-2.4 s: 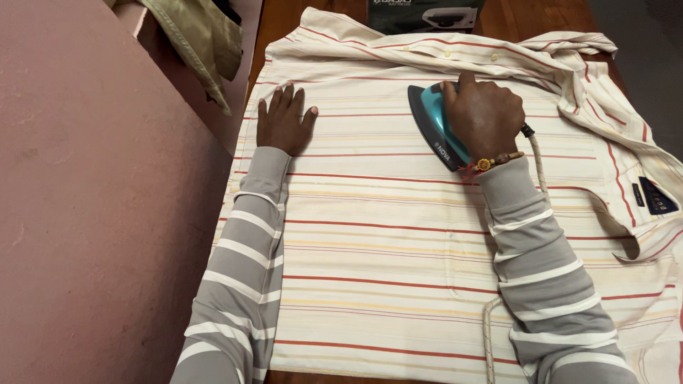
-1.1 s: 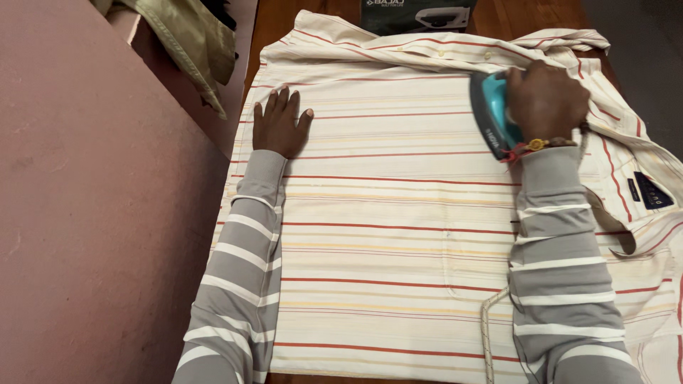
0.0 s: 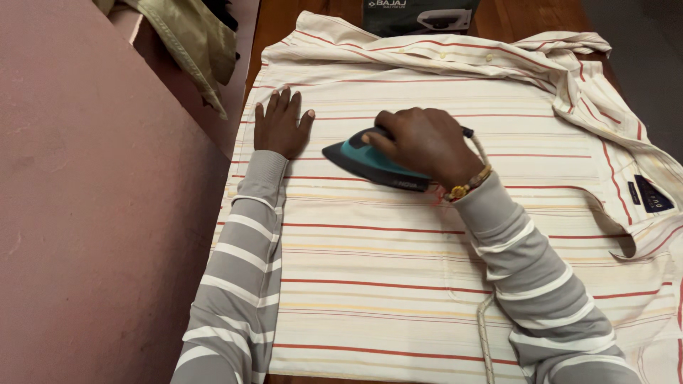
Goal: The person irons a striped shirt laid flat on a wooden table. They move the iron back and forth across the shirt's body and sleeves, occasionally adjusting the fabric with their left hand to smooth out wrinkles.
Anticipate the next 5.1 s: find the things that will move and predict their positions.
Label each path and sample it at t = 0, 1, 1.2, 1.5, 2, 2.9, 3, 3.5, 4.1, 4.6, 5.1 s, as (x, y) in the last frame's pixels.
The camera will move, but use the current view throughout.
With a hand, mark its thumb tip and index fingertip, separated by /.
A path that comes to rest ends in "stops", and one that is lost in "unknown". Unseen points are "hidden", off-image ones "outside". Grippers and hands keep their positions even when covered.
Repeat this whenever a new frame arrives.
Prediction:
teal and black clothes iron: (382, 159) (442, 140) (464, 144) (511, 143) (548, 133) (434, 157) (443, 158) (527, 145) (539, 127) (453, 134) (444, 136)
right hand: (367, 138)/(384, 135) (429, 118)/(443, 112) (452, 124)/(467, 116) (505, 126)/(523, 119) (550, 98)/(576, 103) (421, 144)/(427, 129) (431, 145)/(436, 134) (524, 125)/(539, 121) (550, 90)/(566, 88) (463, 107)/(459, 91) (445, 109)/(443, 93)

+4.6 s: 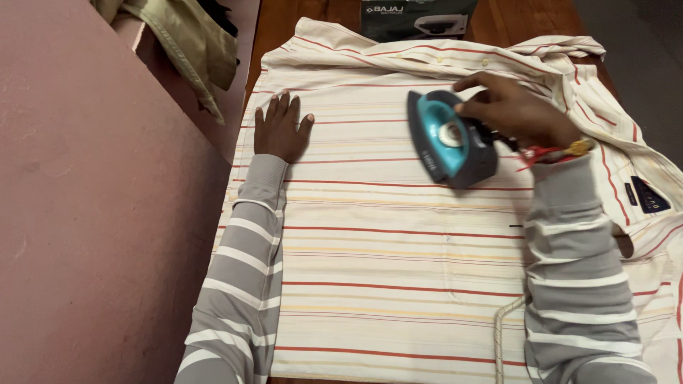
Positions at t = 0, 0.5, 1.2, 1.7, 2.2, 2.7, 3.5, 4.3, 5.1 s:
teal and black clothes iron: (450, 137) (441, 138) (554, 134) (511, 128) (399, 133) (390, 131) (349, 120) (294, 105) (388, 145)
left hand: (310, 117)/(295, 97) (311, 117)/(295, 97) (310, 116)/(295, 95) (310, 116)/(295, 96) (312, 116)/(295, 95) (345, 106)/(339, 80) (361, 95)/(359, 97) (301, 84)/(289, 52) (389, 125)/(405, 104)
right hand: (459, 110)/(455, 94) (442, 112)/(439, 97) (574, 103)/(586, 93) (531, 96)/(536, 82) (417, 102)/(410, 85) (454, 96)/(464, 91) (456, 112)/(469, 103) stops

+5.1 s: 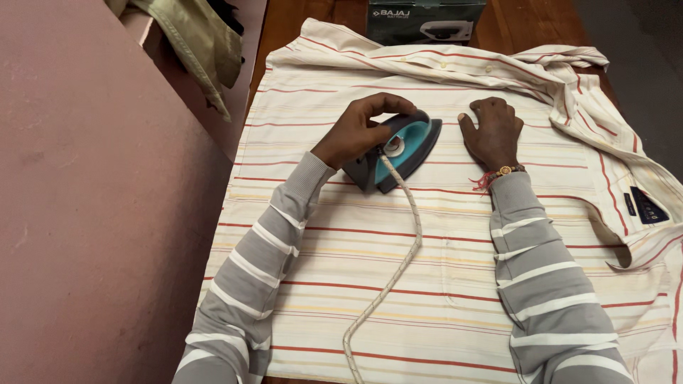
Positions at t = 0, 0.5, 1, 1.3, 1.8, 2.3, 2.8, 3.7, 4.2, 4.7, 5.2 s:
teal and black clothes iron: (394, 149) (370, 124) (368, 128) (366, 127) (409, 117) (493, 102) (527, 109) (419, 157) (449, 134) (531, 125) (518, 126)
left hand: (395, 129)/(412, 109) (371, 102)/(370, 85) (344, 88)/(346, 80) (350, 74)/(348, 71) (346, 84)/(341, 65) (341, 84)/(332, 71) (328, 87)/(314, 74) (332, 100)/(317, 99) (321, 115)/(313, 103) (312, 117)/(295, 99) (308, 115)/(287, 96)
right hand: (461, 119)/(473, 108) (464, 111)/(476, 102) (391, 98)/(398, 82) (367, 109)/(358, 103) (414, 97)/(417, 70) (517, 79)/(517, 72) (537, 92)/(552, 89) (435, 141)/(429, 123) (463, 123)/(471, 112) (550, 108)/(572, 113) (540, 116)/(543, 105)

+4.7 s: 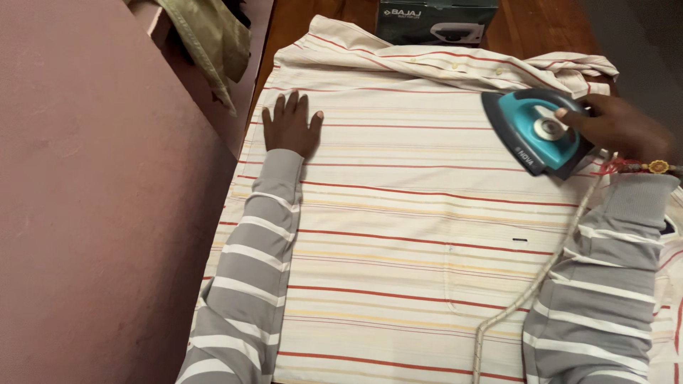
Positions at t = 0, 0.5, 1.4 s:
teal and black clothes iron: (539, 130) (526, 130) (477, 148)
left hand: (320, 114)/(303, 96) (316, 112)/(295, 93) (311, 110)/(290, 90)
right hand: (559, 113)/(580, 119) (550, 121)/(553, 110) (500, 136)/(494, 114)

